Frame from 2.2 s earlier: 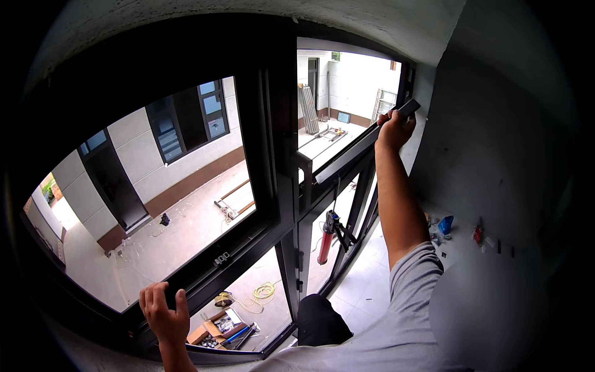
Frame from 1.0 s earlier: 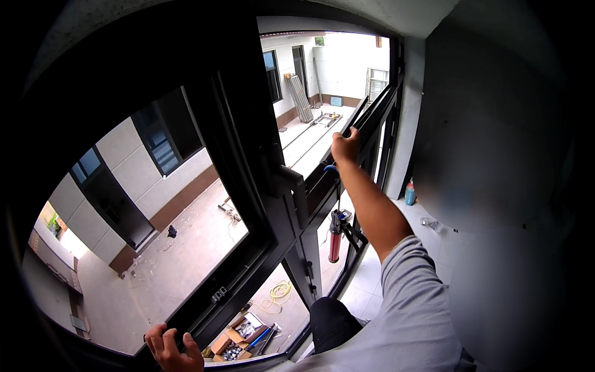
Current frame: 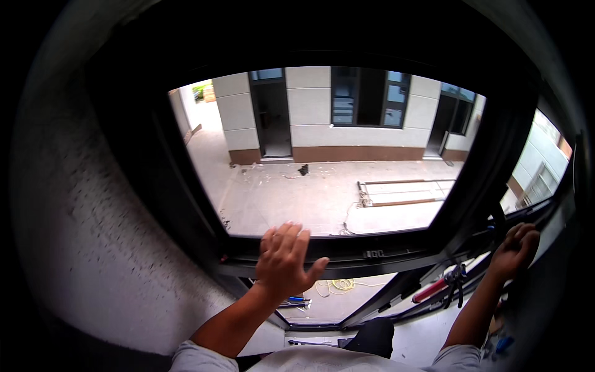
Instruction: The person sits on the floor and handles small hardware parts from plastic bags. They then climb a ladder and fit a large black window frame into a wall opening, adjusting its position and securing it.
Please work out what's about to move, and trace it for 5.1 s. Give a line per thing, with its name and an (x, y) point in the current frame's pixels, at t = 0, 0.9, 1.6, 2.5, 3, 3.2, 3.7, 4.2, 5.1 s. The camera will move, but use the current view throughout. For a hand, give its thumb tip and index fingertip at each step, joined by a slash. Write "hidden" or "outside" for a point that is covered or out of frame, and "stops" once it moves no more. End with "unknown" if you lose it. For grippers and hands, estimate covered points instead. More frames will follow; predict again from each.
black glazing bead strip: (193, 167) (215, 165) (317, 216) (528, 206) (523, 210) (523, 209) hidden hidden hidden
small dark plastic spacer block: (374, 253) (374, 253) (374, 253) (374, 253) (374, 253) (374, 253) (374, 253) (375, 253) (315, 292)
left hand: (323, 259)/(302, 236) (332, 262)/(315, 224) (319, 253)/(308, 230) (290, 256)/(274, 233) (284, 258)/(271, 233) (287, 258)/(272, 233) (305, 260)/(290, 235) (319, 255)/(299, 232) (329, 296)/(321, 275)
right hand: (528, 231)/(519, 237) (156, 131)/(186, 125) (258, 259)/(267, 241) (519, 207)/(515, 219) (509, 206)/(511, 218) (508, 206)/(510, 217) (509, 244)/(505, 245) (370, 258)/(384, 248) (326, 281)/(321, 281)

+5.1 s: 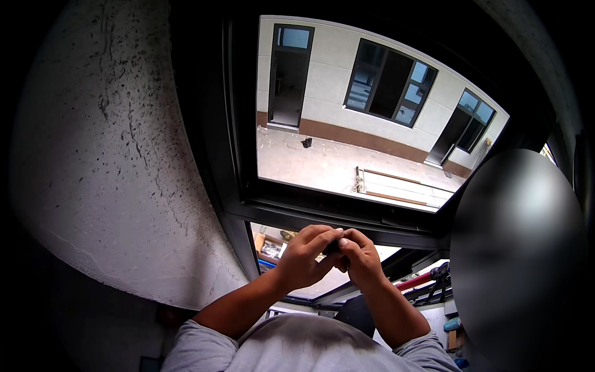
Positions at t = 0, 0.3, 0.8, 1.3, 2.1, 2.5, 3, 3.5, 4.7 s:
small dark plastic spacer block: (333, 246) (316, 253) (314, 239) (279, 219) (253, 190) (255, 190) hidden hidden (323, 218)
left hand: (343, 255)/(343, 232) (320, 263)/(318, 240) (305, 251)/(304, 236) (273, 231)/(271, 226) (283, 256)/(281, 253) (284, 261)/(282, 258) (273, 258)/(273, 257) (290, 220)/(289, 210) (314, 229)/(315, 216)
right hand: (343, 239)/(336, 240) (322, 251)/(316, 250) (318, 244)/(323, 238) (283, 232)/(286, 222) (254, 196)/(258, 191) (258, 196)/(261, 196) (335, 248)/(341, 246) (474, 234)/(474, 234) (340, 224)/(343, 211)

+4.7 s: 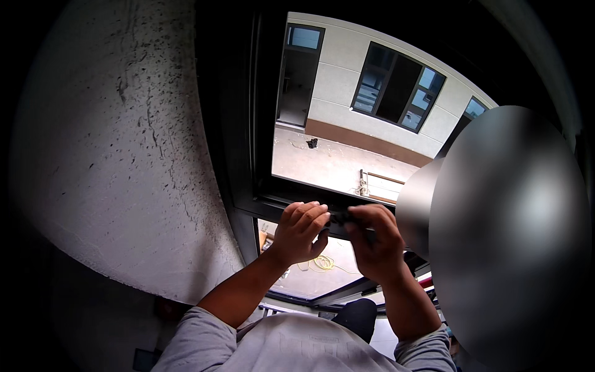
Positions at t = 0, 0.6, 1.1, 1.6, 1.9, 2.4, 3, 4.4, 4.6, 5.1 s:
small dark plastic spacer block: (338, 219) (288, 200) (288, 199) (289, 197) (289, 197) (289, 197) (289, 197) hidden hidden hidden
left hand: (324, 229)/(325, 217) (311, 278)/(312, 271) (314, 217)/(304, 198) (310, 225)/(298, 203) (322, 249)/(312, 235) (360, 201)/(356, 194) (355, 208)/(347, 194) (314, 172)/(311, 167) stops
right hand: (351, 226)/(355, 212) (301, 203)/(298, 196) (354, 207)/(360, 197) (348, 209)/(356, 196) (348, 209)/(357, 196) (371, 206)/(371, 197) (400, 207)/(399, 211) (377, 197)/(379, 192) stops

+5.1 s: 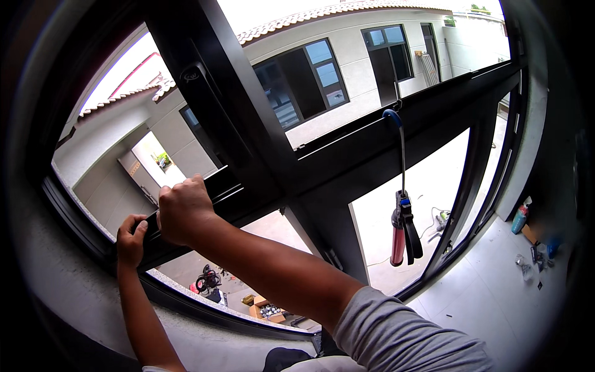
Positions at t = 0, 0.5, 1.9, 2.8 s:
right hand: (166, 212)/(175, 205) (169, 216)/(182, 205) (175, 208)/(190, 201) (180, 203)/(189, 205)

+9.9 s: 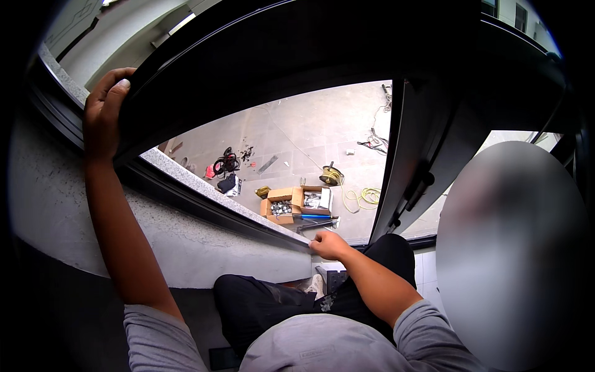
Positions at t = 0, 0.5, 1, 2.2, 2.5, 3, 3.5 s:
left hand: (122, 82)/(136, 72) (124, 79)/(138, 70) (119, 77)/(130, 65) (121, 73)/(124, 61) (122, 71)/(135, 66) unknown
right hand: (309, 244)/(316, 245) (310, 231)/(312, 241) unknown

